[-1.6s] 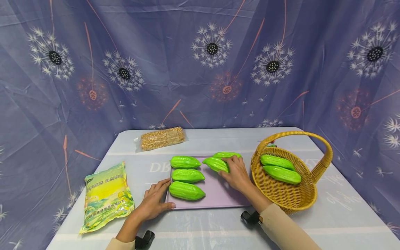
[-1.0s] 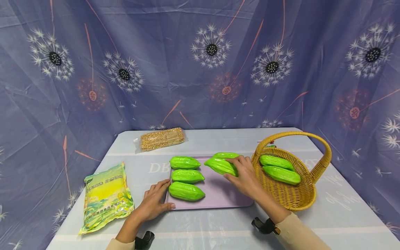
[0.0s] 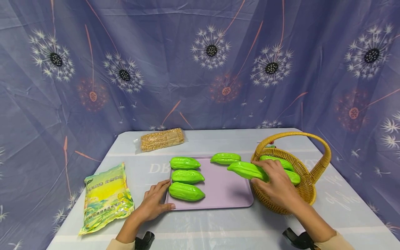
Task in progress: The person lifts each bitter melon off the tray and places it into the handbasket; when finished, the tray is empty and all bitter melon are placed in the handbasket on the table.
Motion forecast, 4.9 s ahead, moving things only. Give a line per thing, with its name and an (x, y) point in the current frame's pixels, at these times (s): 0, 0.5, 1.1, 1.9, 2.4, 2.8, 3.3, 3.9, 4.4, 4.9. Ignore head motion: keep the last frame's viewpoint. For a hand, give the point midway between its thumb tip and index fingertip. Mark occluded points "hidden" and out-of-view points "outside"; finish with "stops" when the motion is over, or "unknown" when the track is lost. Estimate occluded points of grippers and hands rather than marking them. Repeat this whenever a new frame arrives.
green bitter melon: (248, 171) (263, 173) (276, 177) (280, 182) (280, 185) stops
right hand: (254, 173) (270, 176) (284, 180) (287, 184) (287, 187) (287, 188) (288, 188) (286, 188) (287, 188) (285, 184)

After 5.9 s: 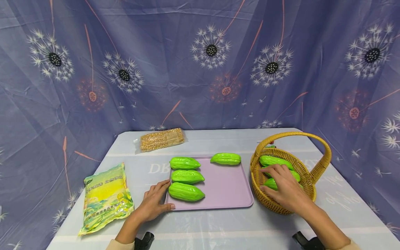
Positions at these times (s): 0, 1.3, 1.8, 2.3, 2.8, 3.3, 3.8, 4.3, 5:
right hand: (262, 181) (226, 170) (222, 164) (221, 158) (223, 156) (225, 156) (225, 157) stops

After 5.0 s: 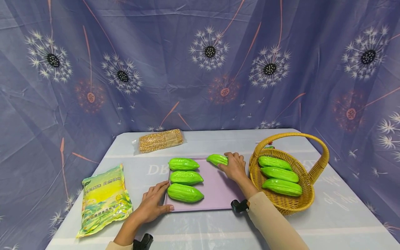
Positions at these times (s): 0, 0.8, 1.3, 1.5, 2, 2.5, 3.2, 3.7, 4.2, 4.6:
green bitter melon: (221, 160) (219, 162) (219, 163) (219, 164) (218, 161) (219, 159) (224, 161) (230, 164) (241, 169) (252, 172)
right hand: (222, 160) (221, 161) (220, 164) (219, 164) (219, 162) (220, 160) (226, 161) (232, 165) (244, 170) (255, 174)

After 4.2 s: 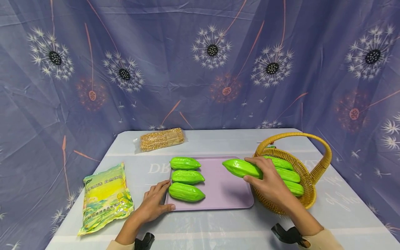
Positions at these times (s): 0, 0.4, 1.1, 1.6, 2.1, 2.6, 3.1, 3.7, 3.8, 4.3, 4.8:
green bitter melon: (242, 169) (254, 172) (273, 180) (279, 184) (281, 190) (280, 193) (280, 195) (280, 196) (280, 196) stops
right hand: (245, 170) (257, 174) (276, 181) (284, 186) (285, 192) (284, 197) (281, 198) (281, 199) (282, 199) (283, 196) (276, 191)

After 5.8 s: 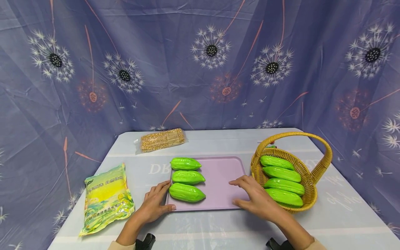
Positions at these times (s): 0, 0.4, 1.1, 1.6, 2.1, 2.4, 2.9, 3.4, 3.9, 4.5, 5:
green bitter melon: (188, 192) (188, 192) (188, 192) (187, 193) (187, 192) (186, 194) (188, 194) (196, 189) (211, 185) (233, 180) (252, 179)
right hand: (231, 196) (214, 196) (195, 194) (192, 193) (189, 192) (189, 194) (190, 195) (199, 191) (215, 187) (237, 182) (257, 181)

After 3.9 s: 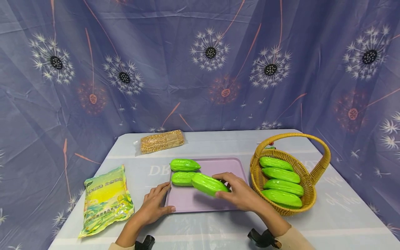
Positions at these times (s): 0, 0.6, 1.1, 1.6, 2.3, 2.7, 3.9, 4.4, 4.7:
green bitter melon: (210, 185) (232, 181) (251, 179) (268, 182) (277, 177) (273, 173) (267, 172) (264, 173) (263, 174)
right hand: (214, 188) (237, 183) (256, 182) (273, 185) (283, 180) (277, 176) (269, 173) (267, 176) (265, 178)

